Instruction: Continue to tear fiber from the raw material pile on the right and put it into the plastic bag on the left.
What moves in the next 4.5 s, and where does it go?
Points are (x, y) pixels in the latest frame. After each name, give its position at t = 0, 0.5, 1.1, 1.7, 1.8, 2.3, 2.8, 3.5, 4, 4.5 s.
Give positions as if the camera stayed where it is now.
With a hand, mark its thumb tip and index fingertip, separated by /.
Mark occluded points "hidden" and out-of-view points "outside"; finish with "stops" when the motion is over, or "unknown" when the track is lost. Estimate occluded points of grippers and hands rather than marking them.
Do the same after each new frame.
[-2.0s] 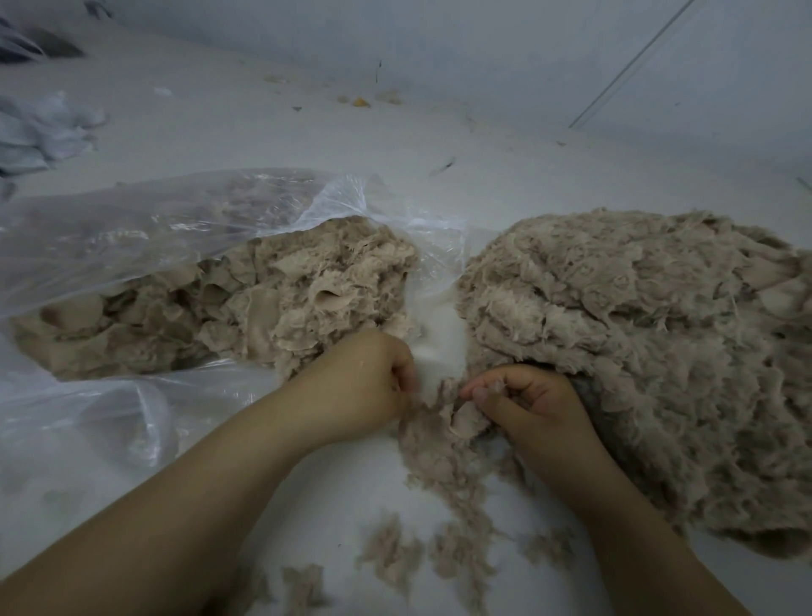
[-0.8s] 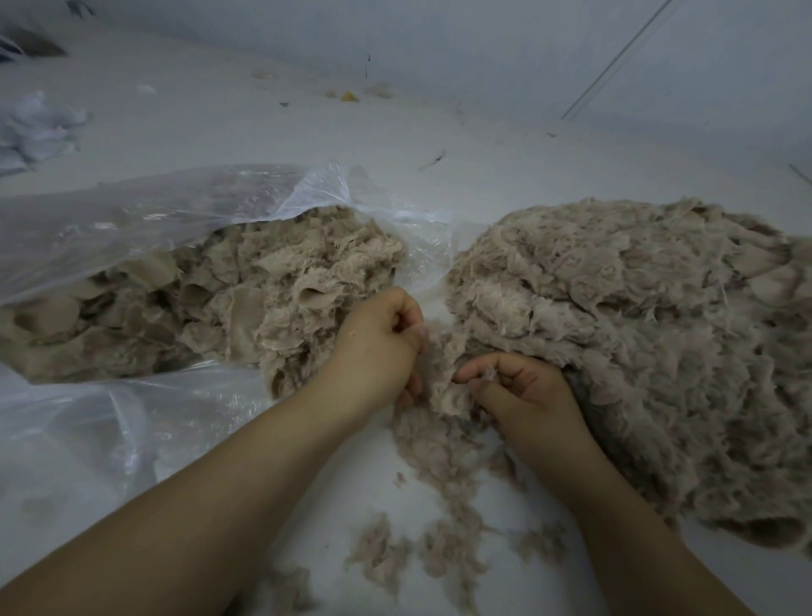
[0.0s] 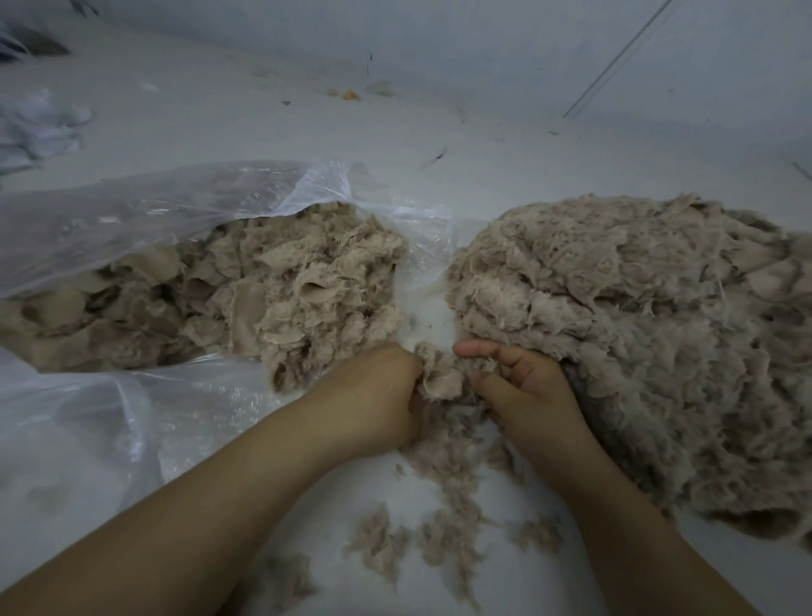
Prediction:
beige furry fabric piece: (441, 377) (436, 368) (463, 368) (465, 391) (468, 389) (467, 377) (433, 340) (298, 293) stops
oblong beige furry fabric piece: hidden hidden hidden hidden hidden hidden (435, 401) (447, 390) (455, 377) (445, 354)
left hand: (411, 408)/(393, 404) (417, 307)/(409, 315) (467, 366)/(468, 335) (457, 335)/(445, 357) (472, 356)/(461, 374) (474, 362)/(459, 377) (420, 308)/(411, 316) (436, 362)/(402, 353) (459, 345)/(459, 355) (458, 356)/(443, 359)
right hand: (472, 366)/(456, 347) (463, 380)/(442, 361) (458, 371)/(462, 383) (462, 364)/(460, 364) (471, 364)/(461, 360) (493, 341)/(461, 359) (464, 367)/(469, 366) (464, 365)/(465, 366) (465, 364)/(456, 339) (470, 354)/(455, 356)

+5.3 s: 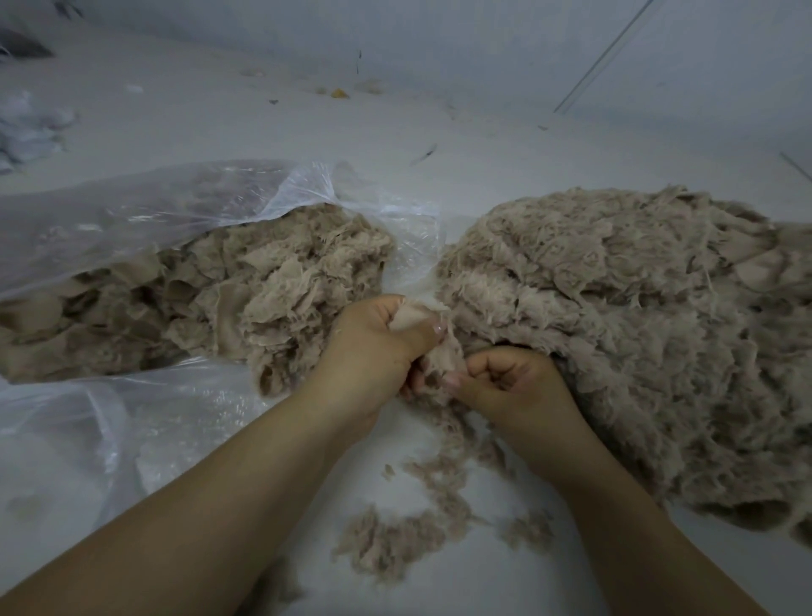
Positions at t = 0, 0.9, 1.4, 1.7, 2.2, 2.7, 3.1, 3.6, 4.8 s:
oblong beige furry fabric piece: (431, 340) (436, 340) (447, 373) (445, 374) (445, 365) (281, 255) (286, 268) (293, 285) (293, 285)
left hand: (439, 323)/(437, 338) (455, 338)/(445, 347) (461, 337)/(459, 354) (447, 312)/(435, 353) (450, 340)/(438, 336) (291, 298)/(296, 309) (407, 343)/(398, 343) (420, 320)/(416, 338) (436, 324)/(438, 329)
right hand: (446, 376)/(457, 396) (450, 374)/(444, 395) (467, 354)/(456, 390) (456, 357)/(449, 384) (467, 345)/(449, 377) (470, 349)/(454, 380) (471, 346)/(457, 376) (452, 362)/(438, 372) (462, 352)/(471, 388)

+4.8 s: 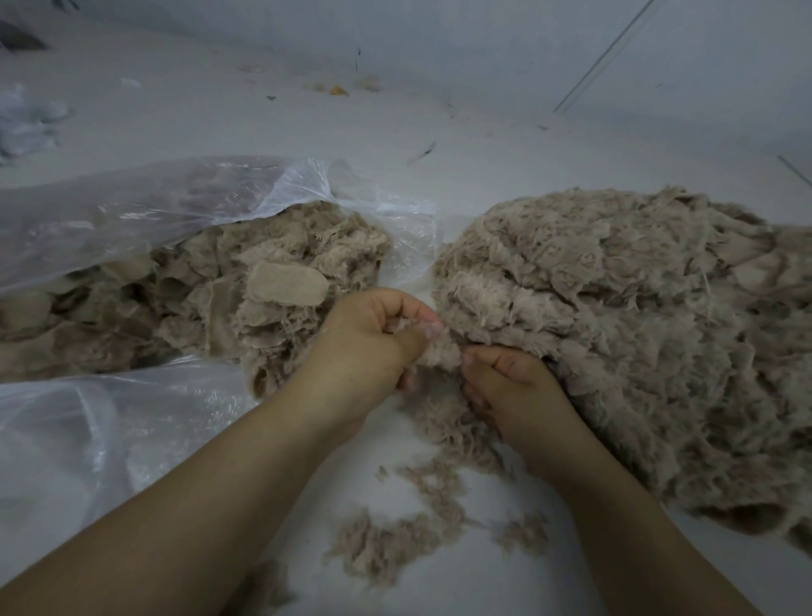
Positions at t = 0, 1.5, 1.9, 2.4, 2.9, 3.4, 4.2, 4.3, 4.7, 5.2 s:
beige furry fabric piece: (438, 349) (456, 371) (465, 371) (456, 366) (455, 375) (452, 375) (459, 373) (468, 367) (466, 360) (452, 355)
left hand: (432, 324)/(434, 329) (440, 364)/(472, 332) (471, 358)/(460, 345) (449, 339)/(432, 361) (460, 339)/(454, 350) (431, 316)/(420, 350) (448, 432)/(432, 442) (428, 466)/(431, 470) (476, 359)/(446, 379) (444, 339)/(433, 377)
right hand: (458, 352)/(467, 389) (469, 346)/(447, 374) (472, 342)/(447, 369) (462, 350)/(433, 363) (462, 360)/(454, 394) (462, 356)/(436, 383) (469, 336)/(473, 390) (478, 338)/(469, 388) (465, 348)/(435, 351) (484, 324)/(481, 377)

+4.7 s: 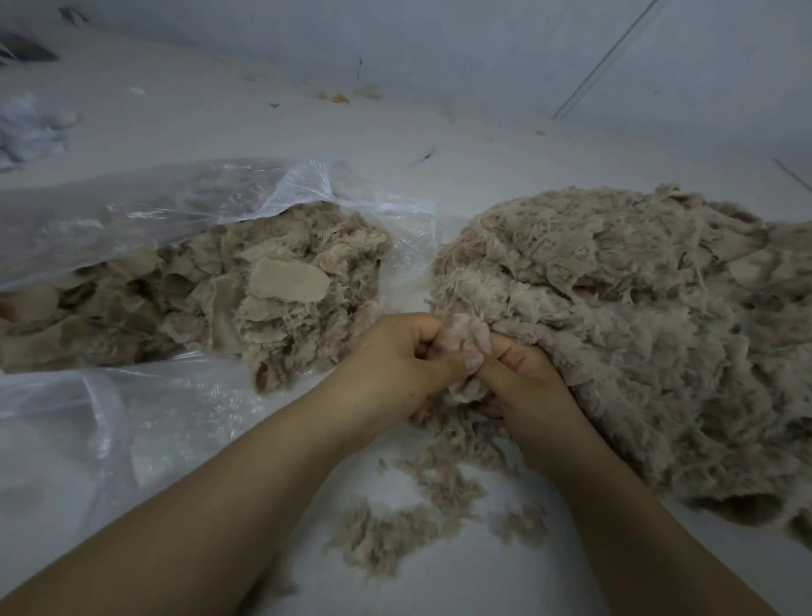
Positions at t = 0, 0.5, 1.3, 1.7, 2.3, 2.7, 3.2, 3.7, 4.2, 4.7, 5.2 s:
beige furry fabric piece: (464, 353) (451, 347) (457, 371) (385, 328) (287, 270) stops
beige furry fabric piece: hidden hidden hidden hidden hidden (437, 348) (443, 358) (449, 371) (446, 364) (427, 341) (424, 345)
left hand: (474, 352)/(445, 373) (442, 332)/(432, 371) (451, 357)/(438, 370) (388, 283)/(392, 293) (393, 326)/(388, 325) (427, 324)/(418, 354) (438, 326)/(439, 357) (446, 345)/(432, 360) (443, 340)/(445, 341) (412, 314)/(421, 313) (408, 316)/(416, 325)
right hand: (464, 341)/(434, 345) (482, 317)/(480, 369) (472, 326)/(450, 365) (444, 354)/(446, 375) (456, 338)/(440, 363) (441, 356)/(433, 334) (442, 362)/(434, 350) (448, 352)/(434, 357) (446, 347)/(430, 351) (450, 342)/(432, 351) (446, 350)/(432, 363)

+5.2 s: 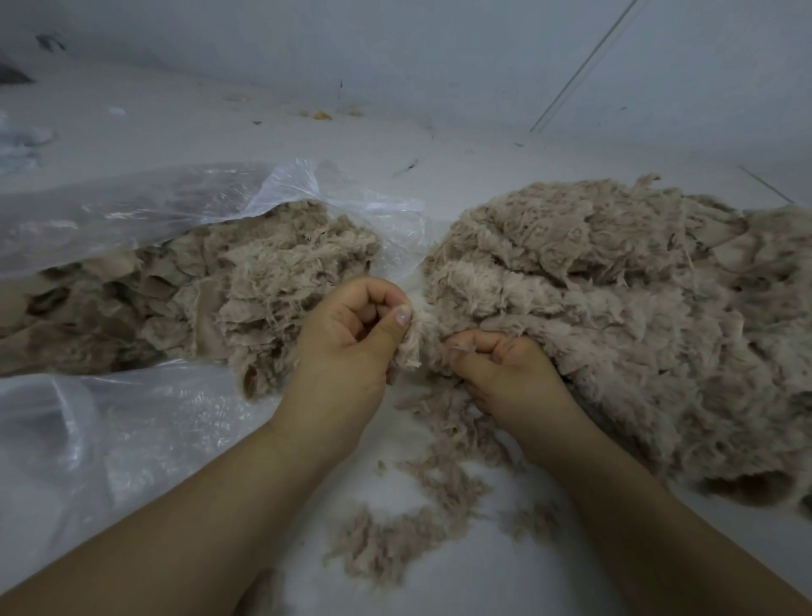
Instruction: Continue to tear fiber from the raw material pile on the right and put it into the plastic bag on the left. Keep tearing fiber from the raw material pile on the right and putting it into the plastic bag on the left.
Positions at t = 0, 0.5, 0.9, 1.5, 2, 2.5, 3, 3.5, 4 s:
beige furry fabric piece: (420, 338) (426, 345) (432, 341) (448, 334) (453, 360) (446, 361) (444, 359) (436, 364) (448, 353)
left hand: (403, 308)/(411, 315) (460, 341)/(450, 333) (414, 319)/(420, 342) (423, 342)/(456, 295) (425, 329)/(449, 306) (432, 326)/(437, 344) (436, 327)/(427, 346) (438, 303)/(438, 336) (431, 341)/(443, 340)
right hand: (442, 346)/(429, 357) (444, 346)/(441, 360) (451, 343)/(461, 368) (451, 331)/(463, 376) (445, 332)/(442, 360) (461, 343)/(479, 373) (451, 350)/(446, 374) (449, 346)/(457, 378) (453, 327)/(433, 352)

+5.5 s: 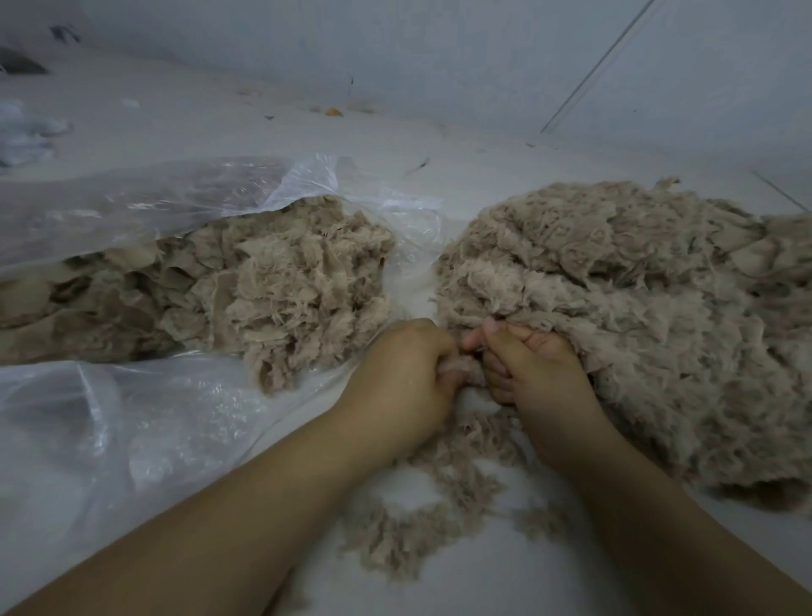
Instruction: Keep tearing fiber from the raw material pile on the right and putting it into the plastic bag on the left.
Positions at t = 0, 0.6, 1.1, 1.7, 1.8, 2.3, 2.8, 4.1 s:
beige furry fabric piece: (463, 370) (424, 331) (448, 363) (423, 334) (438, 333) (454, 345) (443, 350) (294, 282)
left hand: (463, 361)/(444, 378) (389, 300)/(394, 321) (447, 336)/(443, 334) (395, 288)/(400, 304) (418, 297)/(418, 313) (458, 341)/(451, 339) (433, 289)/(432, 335) (484, 399)/(462, 372)
right hand: (484, 319)/(463, 348) (471, 328)/(467, 364) (459, 338)/(462, 366) (459, 347)/(461, 352) (459, 340)/(454, 349) (472, 327)/(472, 355) (466, 338)/(471, 363) (491, 314)/(467, 352)

